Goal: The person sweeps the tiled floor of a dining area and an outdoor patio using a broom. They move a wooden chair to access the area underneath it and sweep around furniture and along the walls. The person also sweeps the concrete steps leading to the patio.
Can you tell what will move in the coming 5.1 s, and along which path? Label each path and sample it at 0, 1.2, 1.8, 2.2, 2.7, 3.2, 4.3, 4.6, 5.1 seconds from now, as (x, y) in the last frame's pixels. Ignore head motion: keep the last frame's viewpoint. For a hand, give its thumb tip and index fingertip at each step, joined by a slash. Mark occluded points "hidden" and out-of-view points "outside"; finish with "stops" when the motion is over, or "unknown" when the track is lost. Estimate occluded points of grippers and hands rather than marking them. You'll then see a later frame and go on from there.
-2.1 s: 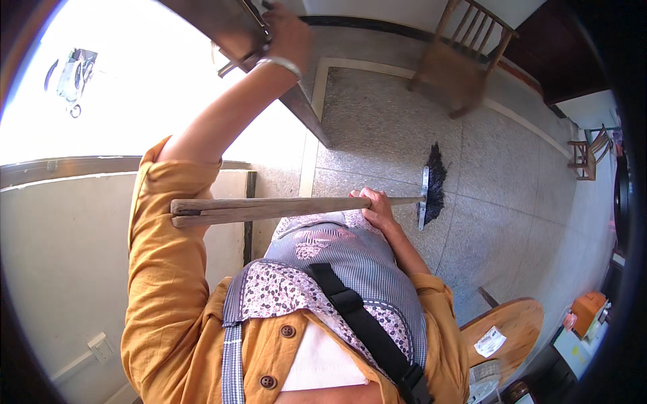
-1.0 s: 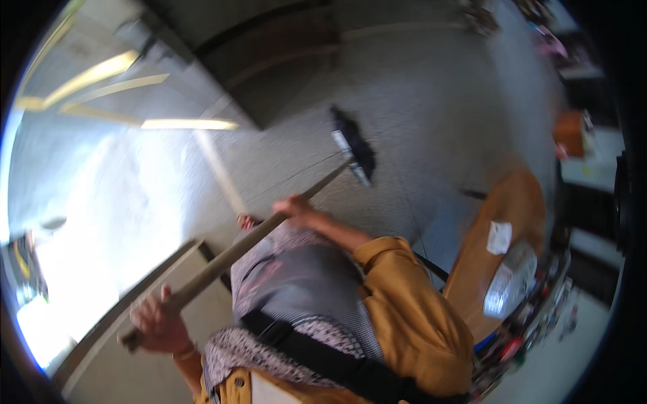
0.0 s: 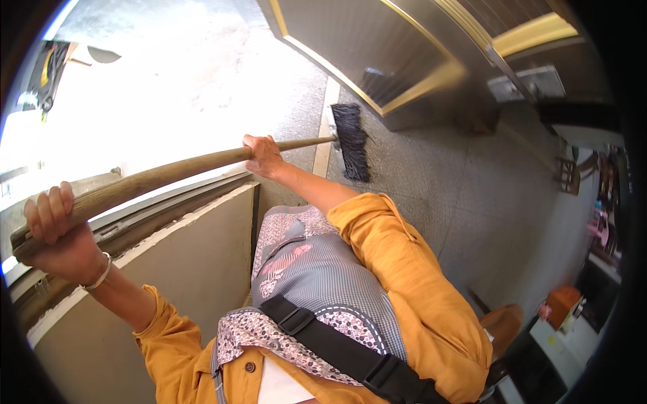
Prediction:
wooden-handled broom: (283, 146) (186, 79) (116, 66) (77, 74) (94, 43) (94, 45) (52, 163) (42, 188) (51, 206)
left hand: (31, 230)/(41, 239) (19, 228)/(58, 209) unknown
right hand: (251, 156)/(248, 152) (223, 106)/(226, 101) (136, 118)/(135, 112) (91, 118)/(94, 112) (126, 64)/(127, 58) (135, 58)/(137, 52) (79, 186)/(80, 181) (65, 209)/(65, 203) (78, 201)/(77, 197)

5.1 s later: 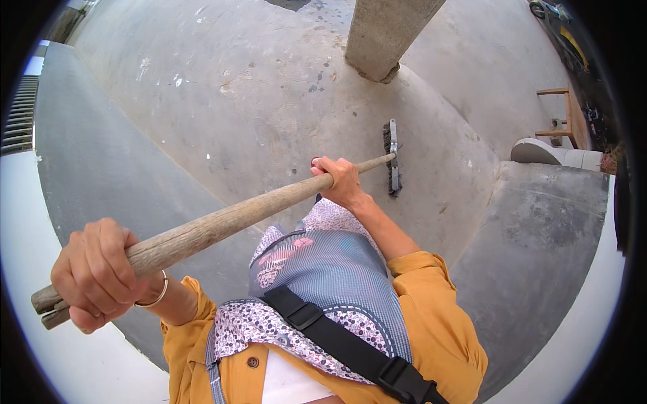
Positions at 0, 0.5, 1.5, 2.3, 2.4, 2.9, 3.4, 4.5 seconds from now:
wooden-handled broom: (323, 181) (297, 29) outside outside outside outside outside hidden
right hand: (315, 170)/(323, 173) (264, 74)/(271, 75) outside outside outside outside outside outside

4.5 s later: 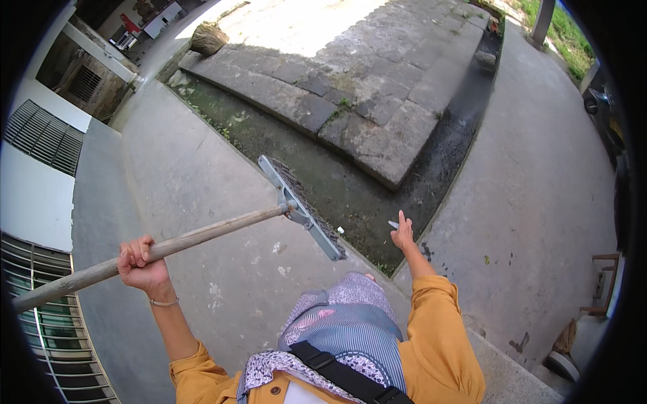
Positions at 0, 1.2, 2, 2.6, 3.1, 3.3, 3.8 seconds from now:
wooden-handled broom: (207, 233) (299, 241) (326, 318) (351, 403) outside outside outside
small pale scrap of debris: (393, 224) hidden (433, 236) (433, 236) (433, 236) (433, 236) hidden
left hand: (122, 251)/(128, 264) (196, 238)/(125, 295) (225, 302)/(224, 292) (313, 376)/(322, 367) outside outside unknown
right hand: (395, 232)/(402, 210) (342, 220)/(344, 221) (364, 309)/(363, 313) outside outside outside outside

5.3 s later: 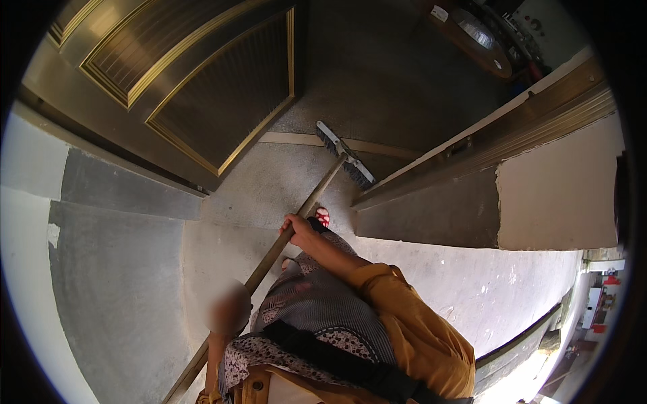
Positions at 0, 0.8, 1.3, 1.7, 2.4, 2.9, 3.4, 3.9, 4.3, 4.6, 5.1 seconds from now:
wooden-handled broom: (298, 217) (352, 132) (324, 132) (313, 124) (367, 102) (388, 94) (381, 109) (368, 97) (405, 107) (377, 110) (340, 108)
left hand: (245, 296)/(243, 295) (262, 163)/(261, 164) (232, 140)/(230, 138) (175, 120)/(168, 126) (274, 92)/(268, 94) (320, 69)/(311, 69) (309, 87)/(296, 86) (275, 37)/(264, 27) (355, 88)/(341, 84) (298, 83)/(289, 79) (215, 67)/(210, 60)
right hand: (285, 216)/(287, 220) (350, 131)/(350, 133) (296, 141)/(298, 136) (249, 147)/(250, 145) (337, 113)/(336, 108) (361, 100)/(360, 97) (350, 112)/(351, 113) (331, 81)/(331, 82) (386, 118)/(387, 116) (346, 117)/(348, 116) (292, 97)/(295, 97)

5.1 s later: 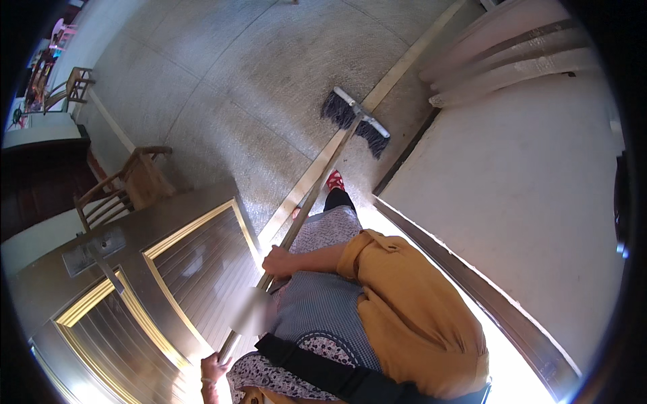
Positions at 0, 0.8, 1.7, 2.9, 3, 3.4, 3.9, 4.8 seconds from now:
wooden-handled broom: (303, 212) (348, 168) (343, 156) (307, 219) (310, 209) (333, 143) (368, 86) (377, 27)
left hand: (231, 357)/(221, 358) (275, 286)/(262, 284) (257, 279)/(243, 276) (229, 365)/(229, 366) (226, 355)/(224, 358) (260, 274)/(244, 281) (304, 200)/(284, 206) (315, 45)/(294, 62)
right hand: (273, 274)/(272, 269) (330, 194)/(330, 192) (321, 192)/(317, 188) (278, 271)/(279, 267) (277, 263)/(278, 259) (308, 177)/(307, 174) (344, 111)/(346, 111) (357, 47)/(357, 49)

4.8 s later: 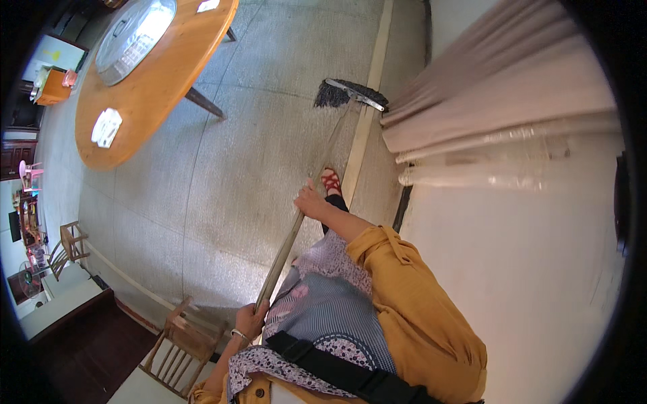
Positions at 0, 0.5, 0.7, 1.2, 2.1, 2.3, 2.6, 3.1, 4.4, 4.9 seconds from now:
wooden-handled broom: (313, 185) (320, 128) (309, 130) (314, 72) (294, 17) (291, 16) (285, 23) outside outside outside
left hand: (267, 302)/(261, 317) (277, 258)/(262, 265) (239, 290)/(229, 295) (250, 176)/(245, 179) (292, 56)/(281, 66) (300, 49)/(289, 59) (274, 51)/(264, 60) outside outside unknown
right hand: (303, 204)/(304, 204) (307, 160)/(308, 158) (283, 187)/(286, 185) (302, 102)/(303, 102) (290, 38)/(289, 39) (288, 36)/(288, 38) (281, 41)/(282, 42) outside outside outside

